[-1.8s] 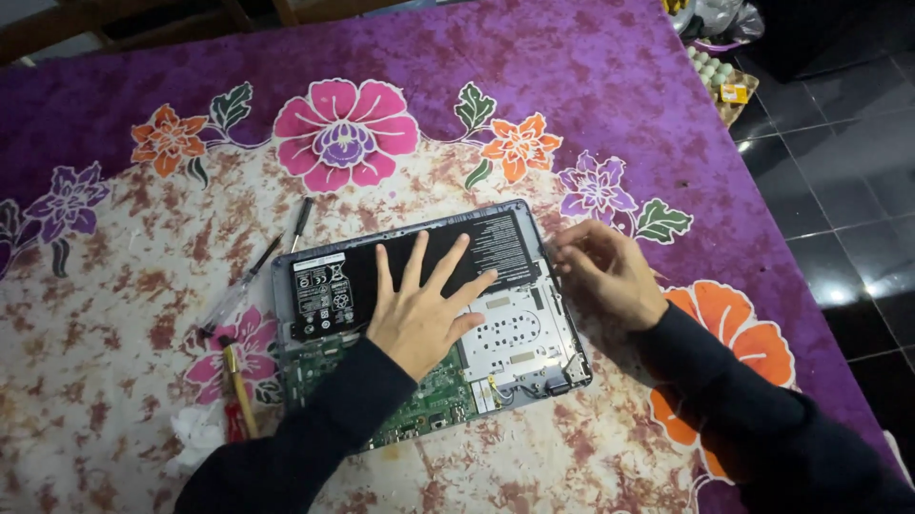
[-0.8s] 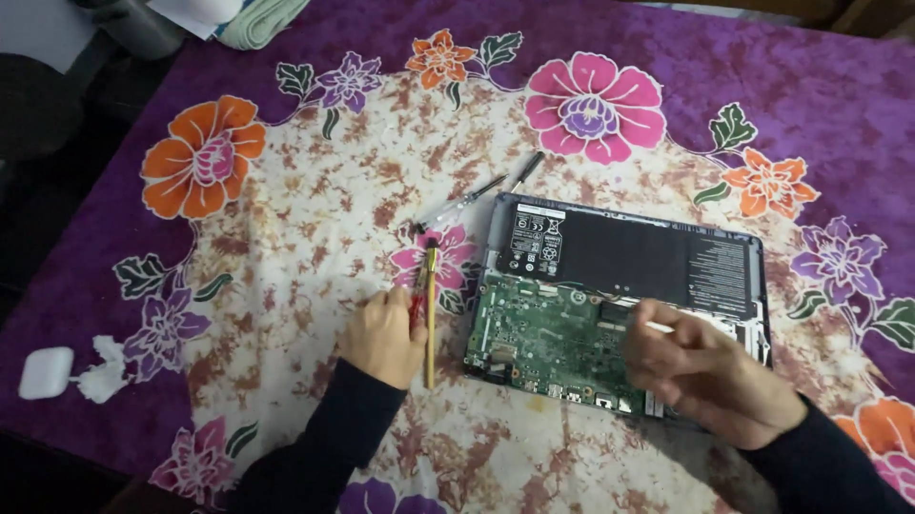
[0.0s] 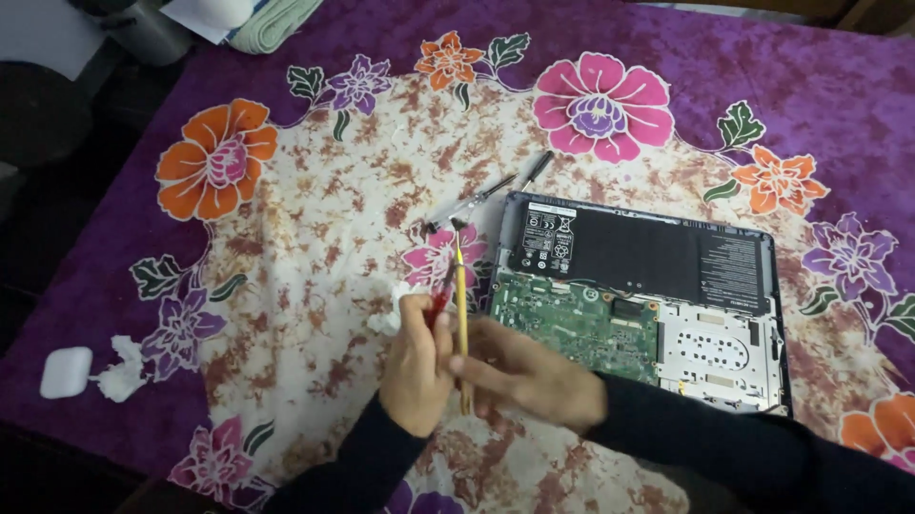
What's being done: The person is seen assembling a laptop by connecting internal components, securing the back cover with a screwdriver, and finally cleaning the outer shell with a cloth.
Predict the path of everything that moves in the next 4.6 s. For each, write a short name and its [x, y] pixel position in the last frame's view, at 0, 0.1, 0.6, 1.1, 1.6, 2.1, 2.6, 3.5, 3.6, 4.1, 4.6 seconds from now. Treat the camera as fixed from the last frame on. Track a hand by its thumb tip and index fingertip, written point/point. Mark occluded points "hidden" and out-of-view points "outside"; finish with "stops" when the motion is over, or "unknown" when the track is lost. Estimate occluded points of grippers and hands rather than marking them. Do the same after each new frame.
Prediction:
red-handled screwdriver: [440, 296] [431, 294] [380, 290] [547, 326] [603, 319] [592, 340] [590, 345] [588, 346] [587, 346] [587, 348] [627, 329]
small brush with wooden handle: [462, 317] [449, 316] [406, 339] [454, 322] stops
left hand: [443, 319]/[438, 317] [434, 317]/[431, 315] [384, 301]/[399, 303] [550, 333]/[564, 326] [577, 310]/[578, 298] [565, 322]/[561, 313] [558, 324]/[558, 317] [552, 329]/[555, 325] [552, 326]/[554, 325] [564, 339]/[537, 303] [556, 337]/[562, 310]
right hand: [455, 368]/[443, 352] [437, 350]/[428, 349] [404, 381]/[393, 384] [553, 355]/[549, 350] [618, 354]/[636, 355] [612, 369]/[626, 371] [605, 377]/[635, 384] [599, 379]/[639, 379] [598, 382]/[635, 382] [602, 380]/[636, 378] [633, 353]/[673, 360]

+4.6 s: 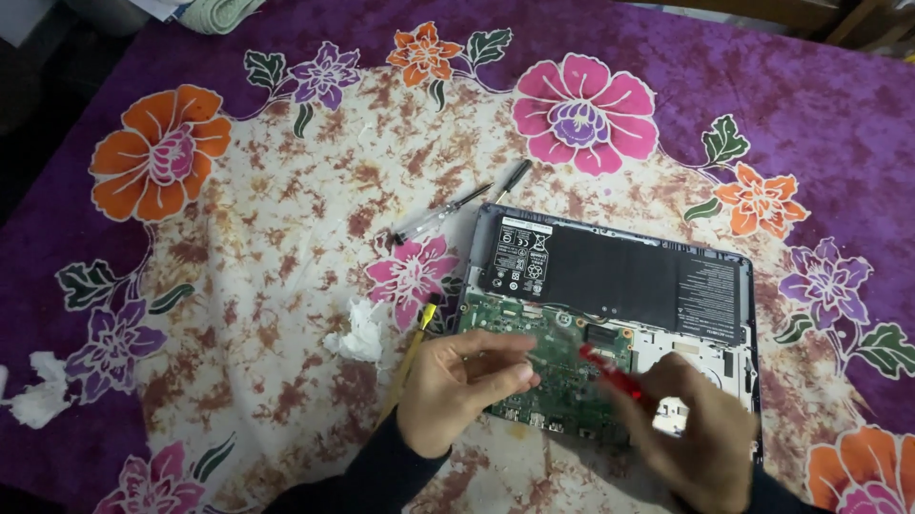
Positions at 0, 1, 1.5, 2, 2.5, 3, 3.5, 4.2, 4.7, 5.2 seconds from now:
red-handled screwdriver: [599, 363] [593, 375] [593, 364] [521, 261] [497, 265] [494, 269] [484, 269] [497, 251] [476, 257] hidden
left hand: [523, 374]/[532, 342] [501, 353]/[501, 335] [502, 347]/[501, 331] [459, 303]/[470, 280] [470, 307]/[473, 280] [471, 307]/[474, 280] [469, 308]/[475, 279] [501, 266]/[492, 258] [488, 260]/[482, 259] [482, 263]/[484, 265]
right hand: [605, 390]/[646, 399] [625, 405]/[637, 389] [623, 400]/[630, 374] [534, 267]/[538, 253] [502, 265]/[500, 252] [499, 269]/[498, 255] [490, 270]/[489, 256] [480, 260]/[475, 249] [468, 277]/[481, 251] [467, 268]/[484, 257]

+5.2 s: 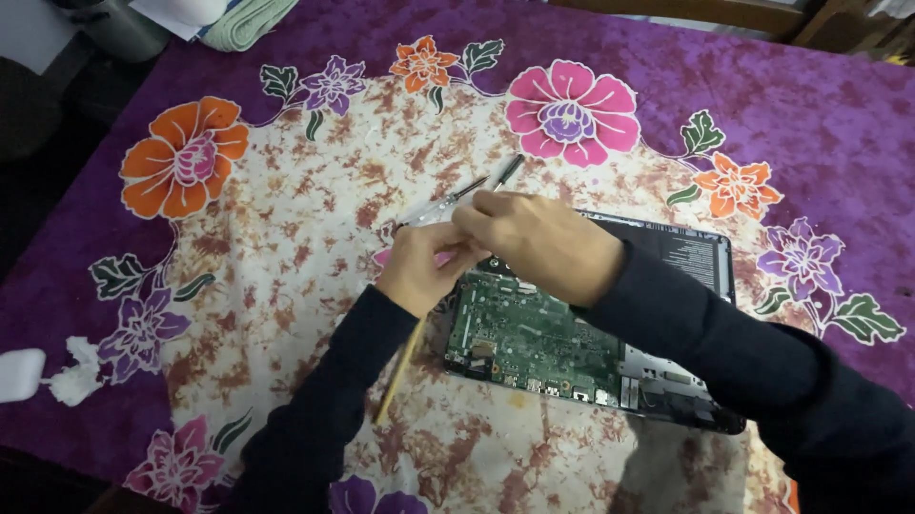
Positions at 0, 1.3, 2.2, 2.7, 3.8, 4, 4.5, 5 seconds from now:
left hand: [480, 243]/[482, 244] [495, 243]/[490, 226] [486, 247]/[483, 183] [486, 251]/[486, 166] [479, 251]/[478, 178] [482, 247]/[481, 172] [484, 258]/[471, 161] [483, 253]/[475, 164]
right hand: [467, 245]/[481, 235] [477, 248]/[486, 222] [479, 235]/[487, 214] [481, 245]/[476, 226] [471, 241]/[472, 223] [483, 231]/[485, 230] [482, 231]/[483, 227] [479, 236]/[484, 222]

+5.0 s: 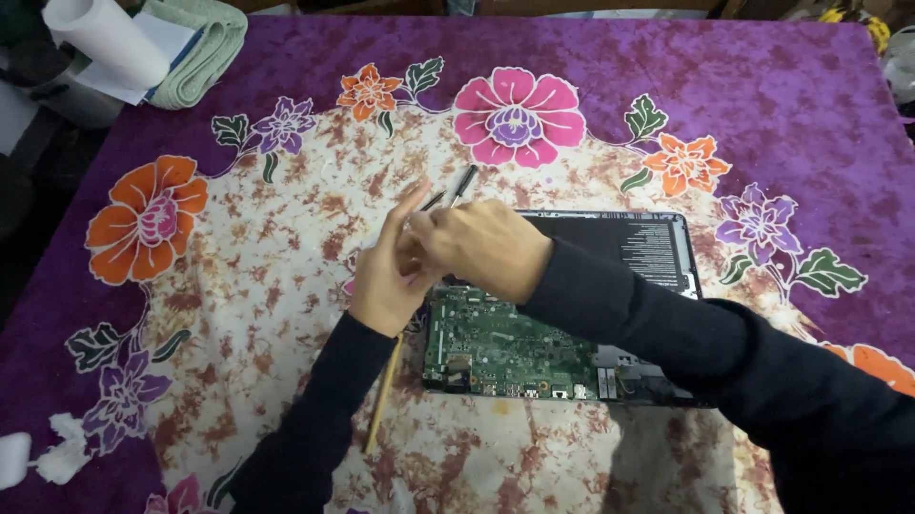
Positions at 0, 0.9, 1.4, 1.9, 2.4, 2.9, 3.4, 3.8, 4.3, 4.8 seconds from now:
left hand: [442, 267]/[417, 183] [442, 263]/[405, 180] [437, 269]/[414, 182] [435, 268]/[423, 186] [439, 265]/[421, 189] [441, 265]/[432, 190] [455, 277]/[435, 193] [436, 268]/[430, 201] stops
right hand: [434, 251]/[436, 238] [428, 256]/[452, 251] [434, 251]/[444, 251] [431, 248]/[434, 239] [433, 245]/[439, 239] [439, 246]/[440, 237] [430, 261]/[448, 243] [439, 250]/[445, 245] [428, 252]/[430, 238] [428, 248]/[438, 239]

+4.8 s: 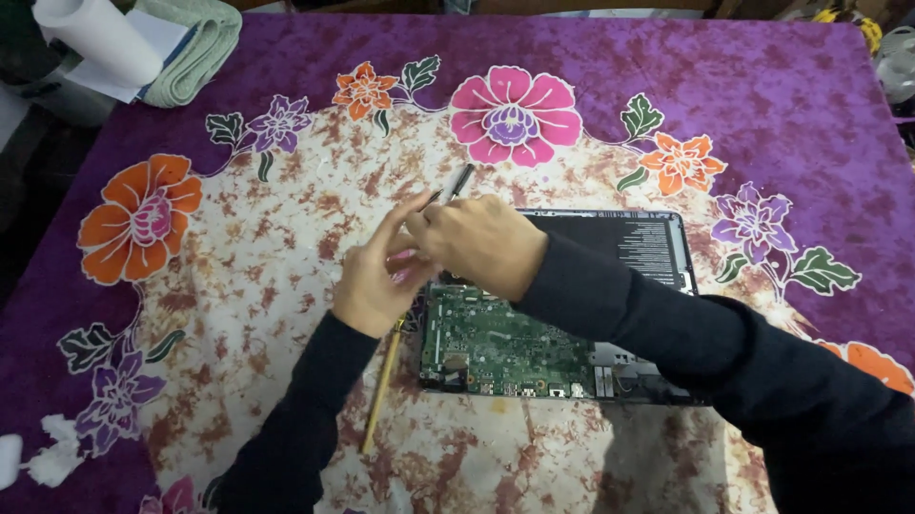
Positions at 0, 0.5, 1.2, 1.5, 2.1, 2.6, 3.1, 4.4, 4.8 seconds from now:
red-handled screwdriver: hidden hidden [504, 274] [506, 276] [507, 276] [507, 277] [560, 303] [595, 372] [589, 379]
left hand: [430, 269]/[424, 199] [451, 264]/[455, 189] [467, 291]/[479, 292] [469, 293]/[479, 292] [470, 293]/[480, 292] [471, 297]/[481, 296] [482, 301]/[493, 279] [560, 370]/[560, 357] [550, 368]/[551, 373]
right hand: [422, 247]/[433, 237] [470, 248]/[474, 251] [502, 286]/[510, 278] [508, 284]/[509, 281] [504, 286]/[512, 286] [503, 289]/[508, 287] [568, 316]/[564, 313] [606, 377]/[595, 381] [593, 389]/[605, 384]

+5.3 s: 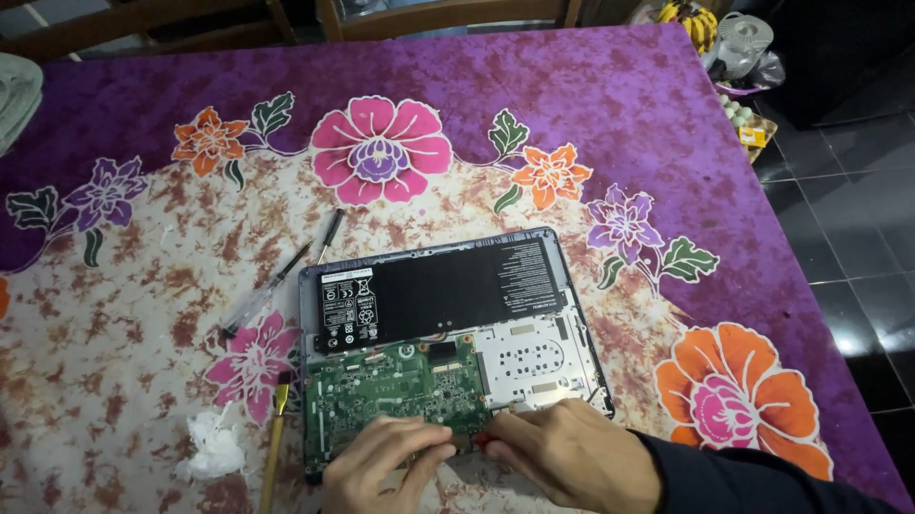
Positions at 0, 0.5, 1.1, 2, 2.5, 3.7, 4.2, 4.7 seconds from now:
red-handled screwdriver: [482, 441] [485, 455] [501, 425] [500, 428] [500, 427] [597, 287] stops
left hand: [451, 445]/[452, 433] [423, 423]/[436, 433] [423, 440]/[423, 432] [420, 439]/[421, 431] [421, 436]/[421, 428] [479, 447]/[485, 421] stops
right hand: [490, 449]/[497, 444] [507, 463]/[497, 458] [514, 442]/[496, 419] [515, 445]/[497, 424] [509, 441]/[498, 416] [600, 290]/[602, 280] [595, 291]/[601, 284] [594, 277]/[610, 275]

